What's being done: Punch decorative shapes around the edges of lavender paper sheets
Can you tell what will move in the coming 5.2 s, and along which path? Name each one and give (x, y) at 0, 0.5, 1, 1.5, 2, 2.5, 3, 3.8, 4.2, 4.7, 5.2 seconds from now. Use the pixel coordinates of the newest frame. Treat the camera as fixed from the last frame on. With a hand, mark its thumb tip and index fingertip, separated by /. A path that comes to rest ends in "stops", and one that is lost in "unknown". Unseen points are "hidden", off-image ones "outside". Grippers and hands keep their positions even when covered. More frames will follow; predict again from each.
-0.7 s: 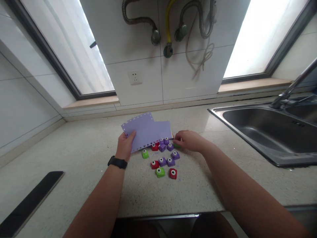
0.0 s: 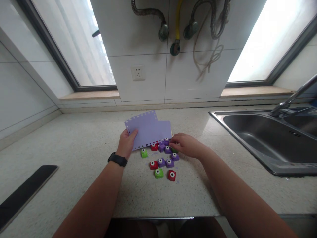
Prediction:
lavender paper sheet with punched edges: (143, 130) (145, 130) (146, 130) (143, 122) (138, 128) (147, 142) (149, 139) (147, 138) (147, 141) (148, 134) (151, 132)
purple craft punch: (166, 141) (166, 141) (168, 139) (170, 138) (171, 138) (171, 137) (173, 131) (175, 129) (175, 131) stops
left hand: (139, 129)/(137, 127) (140, 129)/(139, 126) (138, 129)/(139, 127) (138, 128)/(135, 129) (135, 127)/(138, 125) (142, 136)/(129, 125) (142, 132)/(141, 126) (145, 137)/(144, 132) (143, 138)/(143, 137) (145, 136)/(143, 129) (146, 133)/(143, 126)
right hand: (169, 145)/(171, 147) (167, 149)/(168, 149) (168, 148)/(168, 148) (170, 137)/(171, 139) (171, 137)/(172, 139) (172, 136)/(173, 137) (174, 130)/(174, 130) (174, 132)/(175, 128) (173, 134)/(173, 130) (174, 131)/(174, 128) (174, 129)/(174, 129)

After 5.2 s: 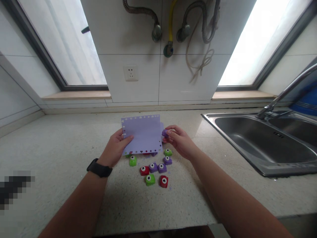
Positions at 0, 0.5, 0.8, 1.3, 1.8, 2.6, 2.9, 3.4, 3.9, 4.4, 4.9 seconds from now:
purple craft punch: (165, 134) (165, 134) (163, 135) (163, 136) (162, 140) (163, 138) (164, 135) (163, 137) (162, 141) stops
right hand: (167, 131)/(167, 131) (166, 132)/(165, 132) (164, 134)/(164, 133) (163, 136)/(162, 134) (161, 141)/(161, 136) (162, 137)/(160, 135) (164, 134)/(164, 132) (162, 139)/(164, 135) (161, 140)/(160, 140) stops

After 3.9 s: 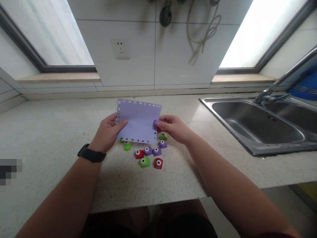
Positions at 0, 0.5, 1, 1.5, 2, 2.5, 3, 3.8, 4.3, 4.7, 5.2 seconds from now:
purple craft punch: (157, 124) (156, 125) (156, 126) (156, 126) (155, 126) (156, 126) (156, 127) (156, 126) (158, 127) (160, 129) (159, 131)
right hand: (156, 123)/(155, 123) (155, 123)/(155, 125) (154, 125)/(155, 126) (154, 125)/(155, 127) (154, 126)/(154, 126) (155, 126)/(155, 125) (154, 126)/(154, 126) (154, 127)/(155, 127) (154, 129)/(158, 126) (154, 136)/(161, 127) (154, 138)/(161, 129)

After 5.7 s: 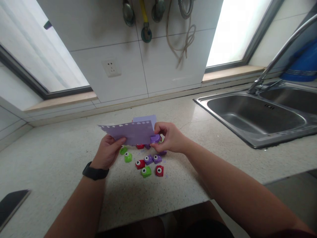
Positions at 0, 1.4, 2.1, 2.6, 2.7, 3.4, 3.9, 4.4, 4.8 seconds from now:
lavender paper sheet with punched edges: (130, 133) (129, 130) (127, 127) (126, 127) (126, 127) (117, 124) (118, 124) (120, 125) (124, 126)
purple craft punch: (155, 139) (154, 133) (157, 130) (157, 139) (157, 140) hidden hidden hidden (154, 142)
red craft punch: (140, 147) (140, 147) (140, 147) (140, 147) (140, 147) (140, 147) (140, 150) (140, 144) (153, 122)
left hand: (126, 138)/(123, 131) (125, 134)/(122, 127) (123, 132)/(120, 126) (122, 131)/(119, 125) (122, 131)/(119, 126) (115, 129)/(112, 124) (115, 128)/(112, 123) (116, 129)/(113, 123) (119, 128)/(117, 124)
right hand: (151, 146)/(157, 137) (151, 138)/(151, 130) (156, 130)/(155, 130) (158, 138)/(160, 138) (157, 139)/(160, 139) (146, 142)/(144, 138) (141, 151)/(141, 148) (144, 148)/(141, 144) (152, 125)/(156, 121)

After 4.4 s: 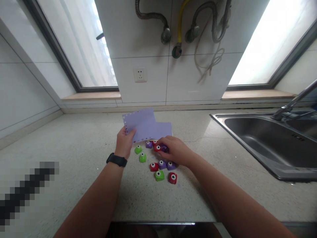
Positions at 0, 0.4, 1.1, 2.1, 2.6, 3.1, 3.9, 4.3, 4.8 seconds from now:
lavender paper sheet with punched edges: (141, 126) (144, 128) (149, 130) (150, 132) stops
red craft punch: (158, 148) (174, 130) (175, 130) (173, 132) (171, 136) (170, 137) stops
left hand: (137, 129)/(134, 124) (141, 129)/(138, 125) (144, 133)/(139, 125) (145, 134)/(140, 126) (146, 135)/(142, 128) stops
right hand: (159, 152)/(157, 148) (171, 132)/(175, 129) (175, 129)/(173, 127) (171, 134)/(170, 130) (170, 136)/(169, 132) (169, 135)/(169, 137) (168, 138)/(168, 138) stops

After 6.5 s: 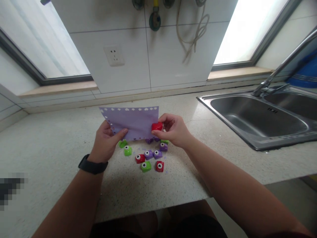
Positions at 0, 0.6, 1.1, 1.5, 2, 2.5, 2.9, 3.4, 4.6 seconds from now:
lavender paper sheet with punched edges: (132, 124) (131, 128) (129, 129) (129, 125) (130, 126) (128, 119) (127, 118) (124, 117) (127, 118)
red craft punch: (157, 128) (157, 133) (156, 134) (156, 135) (156, 131) (161, 119) (160, 129) (160, 134) (157, 139)
left hand: (127, 130)/(120, 119) (128, 130)/(121, 122) (128, 130)/(120, 124) (129, 129)/(123, 121) (128, 129)/(122, 121) (125, 124)/(119, 116) (123, 124)/(117, 117) stops
right hand: (151, 135)/(159, 126) (150, 141)/(157, 132) (151, 140)/(157, 134) (151, 140)/(157, 135) (152, 138)/(156, 131) (158, 120)/(160, 114) (159, 130)/(159, 130) (158, 134)/(159, 134) (158, 136)/(155, 137)

